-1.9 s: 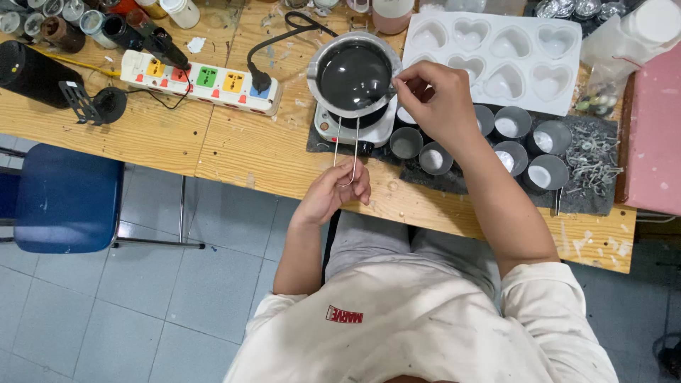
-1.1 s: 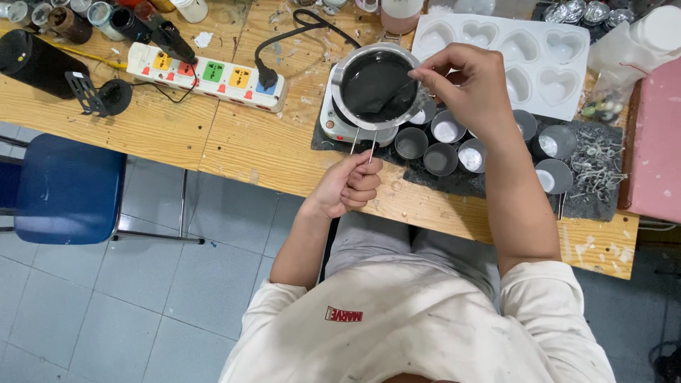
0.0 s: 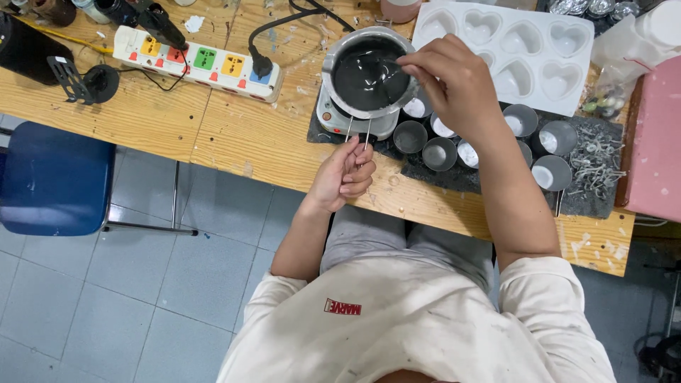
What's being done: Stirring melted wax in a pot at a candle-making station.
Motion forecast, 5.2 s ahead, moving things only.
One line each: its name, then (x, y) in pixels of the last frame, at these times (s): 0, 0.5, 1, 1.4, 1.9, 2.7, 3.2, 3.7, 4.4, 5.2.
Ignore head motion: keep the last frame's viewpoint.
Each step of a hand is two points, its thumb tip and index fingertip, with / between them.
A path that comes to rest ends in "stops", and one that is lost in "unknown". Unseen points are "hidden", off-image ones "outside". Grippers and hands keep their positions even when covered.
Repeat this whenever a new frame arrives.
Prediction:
metal spoon: (392, 74) (399, 62) (389, 83) (381, 80) (392, 60) (376, 86) (399, 69) (401, 94) (400, 97) (402, 89)
left hand: (353, 136)/(355, 162) (353, 137)/(363, 164) (353, 142)/(371, 150) (362, 147)/(373, 151) (360, 146)/(373, 150) (361, 147)/(373, 153) stops
right hand: (410, 67)/(407, 66) (427, 64)/(430, 65) (415, 81)/(416, 78) (402, 85)/(402, 80) (415, 70)/(416, 66) (404, 108)/(395, 95) (415, 99)/(411, 86) (415, 120)/(411, 108) (409, 130)/(404, 114) (425, 114)/(421, 99)

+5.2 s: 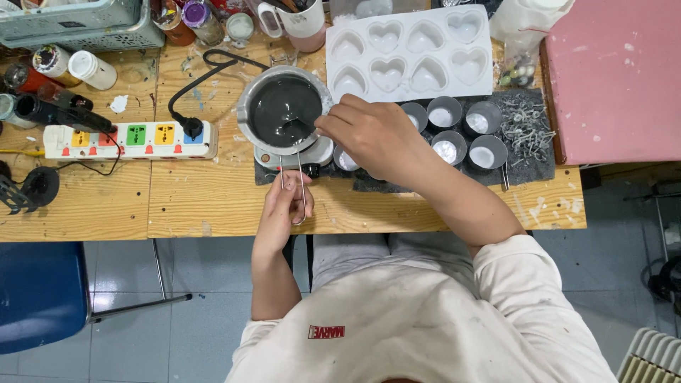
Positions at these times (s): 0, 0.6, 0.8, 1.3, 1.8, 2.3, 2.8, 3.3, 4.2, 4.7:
metal spoon: (300, 122) (289, 131) (309, 109) (301, 127) (286, 115) (299, 97) (309, 104) (298, 120) (306, 94) (321, 91)
left hand: (292, 179)/(307, 183) (293, 182)/(306, 183) (294, 183)/(306, 184) (299, 180)/(309, 181) (303, 179)/(312, 180) (305, 180)/(312, 180) (304, 180)/(312, 181) (304, 179)/(312, 180) (307, 182)/(313, 180) (310, 183)/(317, 180)
right hand: (330, 138)/(321, 127) (321, 157)/(303, 144) (337, 134)/(318, 123) (331, 125)/(321, 119) (320, 122)/(306, 114) (329, 107)/(317, 99) (332, 108)/(327, 100) (324, 121)/(316, 115) (332, 90)/(328, 89) (332, 75)/(325, 79)

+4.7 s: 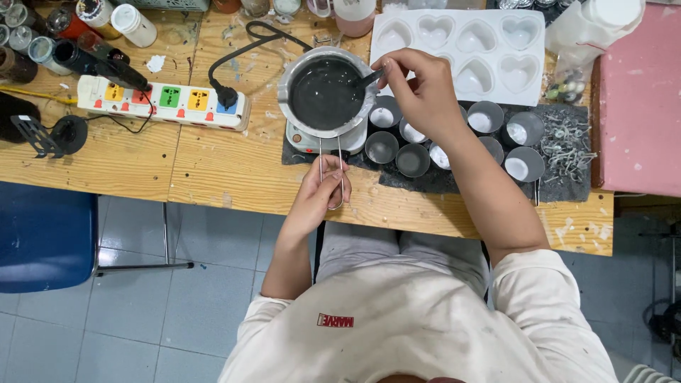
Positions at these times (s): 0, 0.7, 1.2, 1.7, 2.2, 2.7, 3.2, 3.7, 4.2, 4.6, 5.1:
metal spoon: (369, 79) (370, 54) (355, 82) (366, 59) (359, 83) (354, 86) (348, 70) (342, 106) (339, 85) (351, 103) (336, 110)
right hand: (384, 64)/(376, 67) (420, 40)/(407, 43) (385, 58)/(372, 63) (425, 30)/(410, 36) (386, 65)/(381, 70) (397, 50)/(383, 59) (376, 76)/(370, 69) (370, 103)/(363, 99) (371, 101)/(358, 91) (380, 104)/(374, 97) (369, 110)/(359, 104)

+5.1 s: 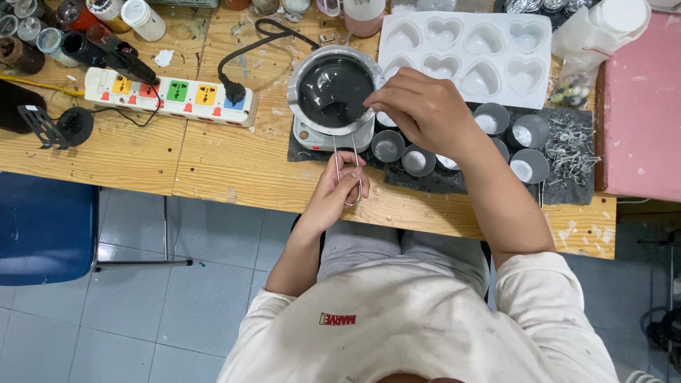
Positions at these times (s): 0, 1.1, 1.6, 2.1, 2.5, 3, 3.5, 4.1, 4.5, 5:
metal spoon: (347, 106) (364, 82) (362, 106) (348, 110) (365, 82) (372, 92) (355, 109) (348, 100) (376, 90) (353, 111)
right hand: (380, 107)/(370, 101) (381, 104)/(375, 94) (378, 112)/(379, 103) (371, 125)/(367, 114) (387, 110)/(377, 98) (389, 109)/(385, 99) (377, 116)/(373, 107) (373, 119)/(368, 108) (397, 105)/(392, 95) (379, 118)/(373, 110)

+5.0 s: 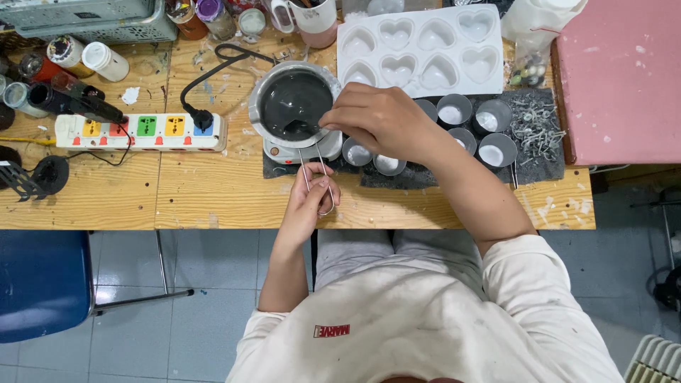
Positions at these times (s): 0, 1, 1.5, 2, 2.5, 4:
metal spoon: (305, 127) (325, 108) (305, 123) (303, 98) (320, 89) (335, 97)
right hand: (333, 130)/(325, 123) (349, 119)/(341, 114) (331, 127)/(325, 120) (333, 112)/(325, 104) (345, 86)/(343, 83) (345, 80)/(340, 80)

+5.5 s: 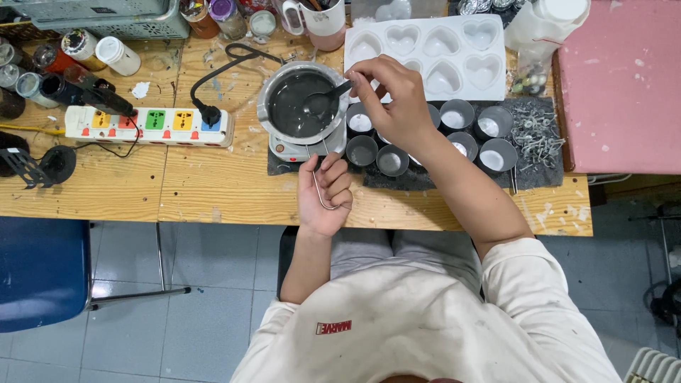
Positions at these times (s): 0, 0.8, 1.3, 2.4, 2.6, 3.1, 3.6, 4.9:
metal spoon: (333, 94) (345, 95) (335, 80) (336, 85) (342, 94) (325, 79) (315, 116) (310, 108)
left hand: (314, 154)/(322, 171) (323, 156)/(322, 172) (324, 156)/(324, 171) (323, 156)/(323, 173) (323, 157)/(323, 173) (321, 161)/(336, 155) (312, 164)/(343, 155) (325, 169)/(347, 170)
right hand: (355, 77)/(350, 74) (355, 81)/(352, 79) (371, 58)/(364, 59) (359, 71)/(354, 69) (357, 71)/(353, 75) (354, 83)/(349, 76) (340, 125)/(335, 118) (346, 120)/(332, 112)

